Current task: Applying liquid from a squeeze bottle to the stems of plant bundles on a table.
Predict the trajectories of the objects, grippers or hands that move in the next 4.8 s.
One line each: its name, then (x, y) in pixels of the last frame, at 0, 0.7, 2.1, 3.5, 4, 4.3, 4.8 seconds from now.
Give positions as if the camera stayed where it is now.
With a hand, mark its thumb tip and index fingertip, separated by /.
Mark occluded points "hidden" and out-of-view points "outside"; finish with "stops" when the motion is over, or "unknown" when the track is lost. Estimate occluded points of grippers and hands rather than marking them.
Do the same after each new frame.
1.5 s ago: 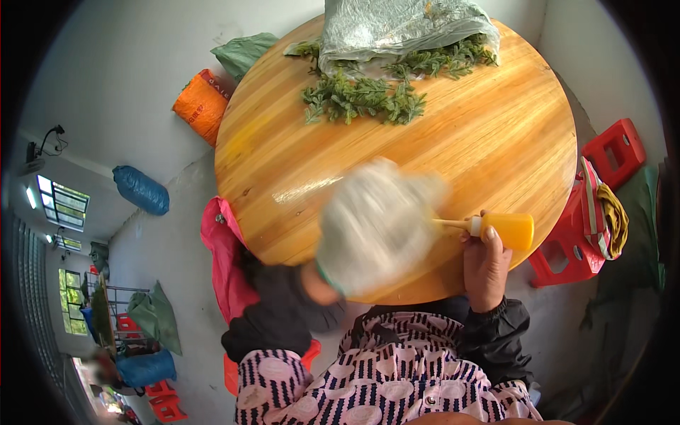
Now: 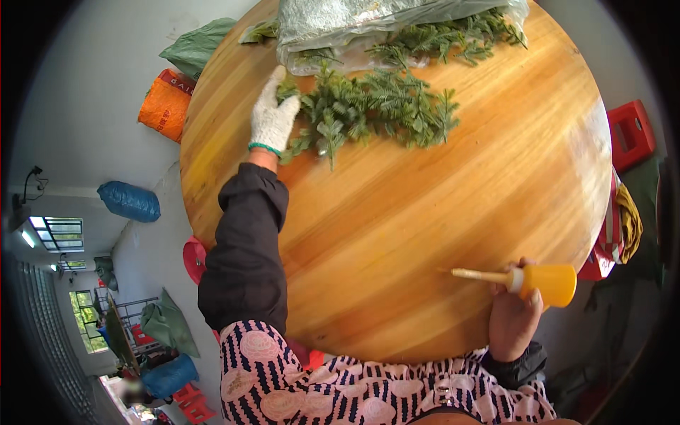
yellow squeeze bottle: (543, 284) (542, 274) (544, 276) (547, 278) (497, 295) (480, 287) (475, 282)
pile of green sprigs: (372, 108) (410, 135) (396, 206) stops
green plant sprig: hidden (346, 149) (367, 283) (387, 254) stops
left hand: (295, 98)/(281, 71) (341, 155)/(326, 134) (342, 297)/(321, 270) (392, 257)/(382, 228) (390, 260)/(374, 223) (399, 263)/(377, 221) (395, 264)/(377, 224)
right hand: (534, 291)/(528, 258) (533, 272)/(527, 258) (541, 272)/(528, 257) (542, 274)/(533, 253) (456, 303)/(474, 266) (427, 300)/(449, 261) (423, 294)/(444, 258)

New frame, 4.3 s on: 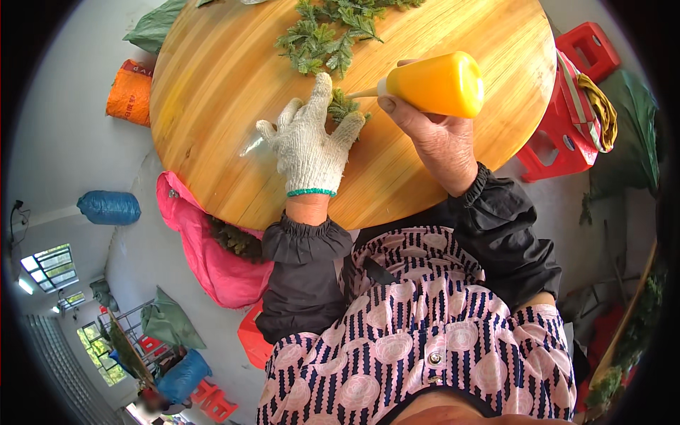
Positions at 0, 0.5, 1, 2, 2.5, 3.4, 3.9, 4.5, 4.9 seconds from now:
yellow squeeze bottle: (433, 85) (428, 86) (427, 90) (423, 110) (430, 116) (439, 134) (443, 139) (437, 148) (444, 154)
left hand: (356, 121)/(324, 80) (352, 120)/(324, 80) (343, 117)/(327, 77) (342, 117)/(330, 83) (336, 116)/(330, 84) (336, 112)/(332, 83) stops
right hand: (382, 108)/(392, 70) (379, 112)/(388, 72) (378, 114)/(387, 73) (375, 130)/(380, 101) (379, 136)/(386, 108) (384, 159)/(390, 156) (388, 149)/(394, 134) (379, 163)/(391, 137) (390, 162)/(401, 141)

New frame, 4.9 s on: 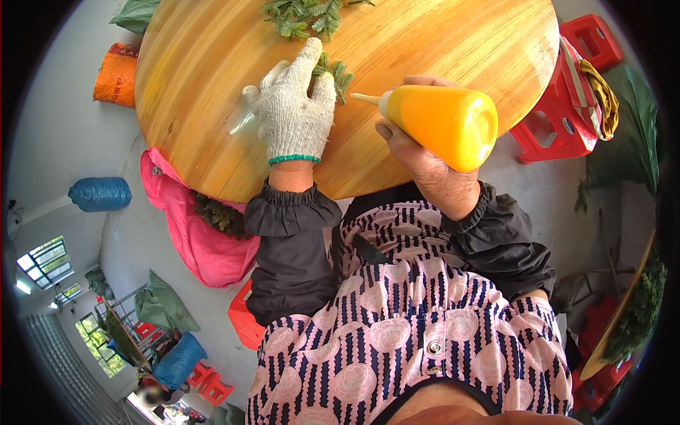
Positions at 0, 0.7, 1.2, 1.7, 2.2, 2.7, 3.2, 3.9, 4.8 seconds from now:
yellow squeeze bottle: (441, 122) (505, 78) (503, 84) (495, 78) (494, 76) (490, 81) (420, 79) (414, 99) (428, 121)
green plant sprig: (334, 78) (213, 186) hidden hidden hidden hidden hidden hidden hidden
green plant sprig: hidden hidden hidden (255, 44) (297, 113) (311, 107) (323, 103) (328, 110) (324, 109)
left hand: (323, 77)/(316, 46) (202, 191)/(188, 174) (227, 115)/(215, 97) (269, 56)/(244, 39) (265, 108)/(264, 72) (308, 119)/(284, 78) (333, 115)/(295, 75) (336, 123)/(306, 79) (331, 123)/(307, 83)
right hand: (380, 129)/(393, 106) (491, 65)/(485, 52) (486, 73)/(477, 65) (475, 68)/(465, 62) (479, 67)/(465, 61) (464, 77)/(453, 62) (361, 111)/(371, 61) (359, 126)/(360, 105) (367, 150)/(367, 140)

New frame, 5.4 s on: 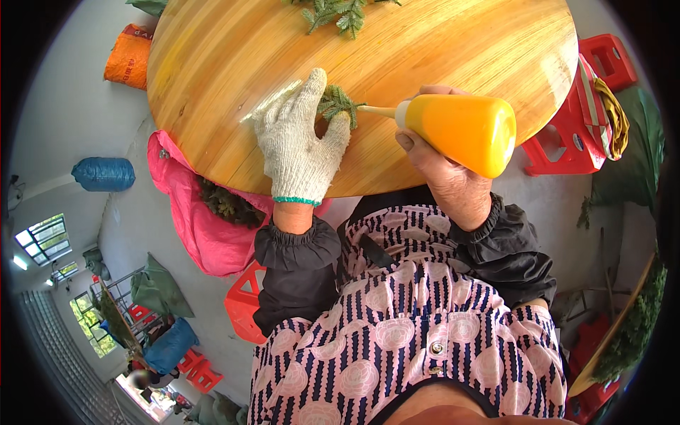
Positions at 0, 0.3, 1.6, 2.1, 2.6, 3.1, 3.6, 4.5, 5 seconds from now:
yellow squeeze bottle: (459, 130) (466, 129) (506, 97) (504, 93) (514, 97) (448, 34) (423, 28) (423, 44) (431, 66)
green plant sprig: (320, 15) (320, 15) (320, 15) (314, 14) (332, 42) (323, 51) stops
left hand: (341, 118)/(322, 78) (336, 119)/(320, 80) (198, 194)/(194, 178) (304, 46)/(281, 15) (292, 59)/(272, 16) (333, 72)/(303, 23) (349, 71)/(313, 23) (341, 79)/(318, 28) (324, 73)/(321, 30)
right hand: (392, 150)/(401, 141) (395, 147)/(405, 136) (489, 85)/(482, 74) (485, 83)/(474, 74) (496, 87)/(485, 78) (393, 45)/(401, 23) (369, 48)/(374, 29) (366, 69)/(373, 49) (372, 88)/(388, 44)

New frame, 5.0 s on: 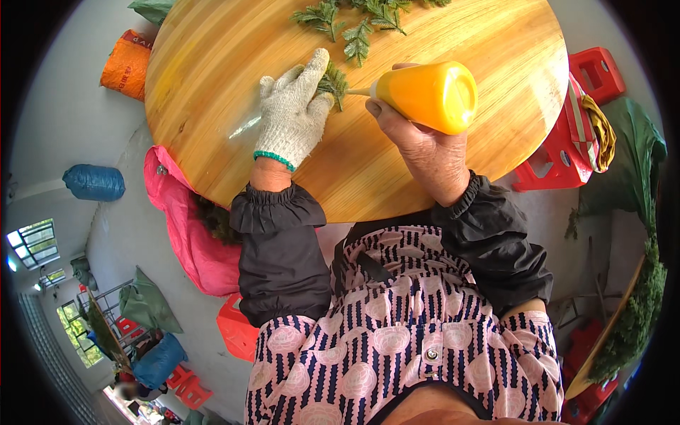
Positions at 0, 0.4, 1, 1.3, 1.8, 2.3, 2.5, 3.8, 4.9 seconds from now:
yellow squeeze bottle: (426, 95) (436, 106) (432, 108) (435, 106) (425, 89) (431, 97) (434, 98) (495, 106) (441, 64)
green plant sprig: (357, 40) (357, 40) (357, 40) (357, 40) (357, 40) (357, 40) (357, 40) (357, 40) (334, 93)
left hand: (324, 97)/(323, 55) (322, 95)/(324, 56) (322, 89)/(325, 71) (313, 84)/(321, 67) (320, 89)/(326, 76) (316, 89)/(321, 74) (314, 87)/(321, 73) (327, 59)/(306, 32) (332, 104)/(300, 68)
right hand: (371, 114)/(388, 74) (377, 119)/(381, 99) (371, 120)/(391, 83) (372, 118)/(393, 83) (366, 111)/(380, 71) (375, 115)/(387, 79) (379, 113)/(392, 77) (474, 95)/(468, 88) (390, 81)/(397, 54)

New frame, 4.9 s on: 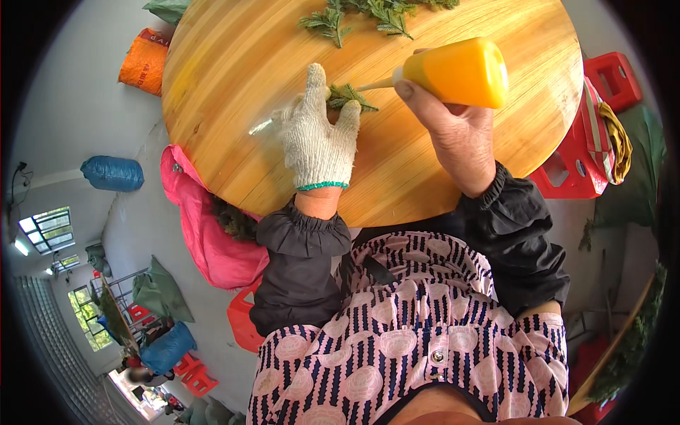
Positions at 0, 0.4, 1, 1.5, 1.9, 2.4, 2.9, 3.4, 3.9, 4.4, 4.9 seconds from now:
yellow squeeze bottle: (455, 72) (422, 65) (435, 70) (439, 76) (450, 87) (457, 100) (468, 109) (513, 105) (508, 108) (510, 110) (513, 111)
green plant sprig: (348, 99) (350, 98) (357, 96) (355, 97) (355, 95) (355, 96) (358, 96) (301, 119) hidden hidden hidden
green plant sprig: (324, 22) (324, 22) (324, 22) (324, 22) (324, 22) (324, 22) (324, 22) (324, 22) (324, 22) (327, 17) (347, 80)
green plant sprig: hidden hidden hidden hidden hidden hidden hidden hidden hidden (328, 5) (337, 46)
left hand: (348, 107)/(317, 72) (353, 108)/(327, 70) (355, 101)/(333, 64) (351, 104)/(331, 67) (350, 104)/(334, 67) (347, 104)/(331, 68) (345, 101)/(331, 67) (298, 119)/(284, 90) (211, 199)/(199, 181) (331, 50)/(304, 20) (311, 94)/(294, 46)
right hand: (404, 89)/(411, 61) (371, 95)/(380, 70) (383, 94)/(387, 73) (387, 102)/(391, 80) (395, 110)/(403, 76) (401, 120)/(413, 83) (412, 126)/(423, 90) (492, 94)/(488, 83) (491, 98)/(489, 88) unknown

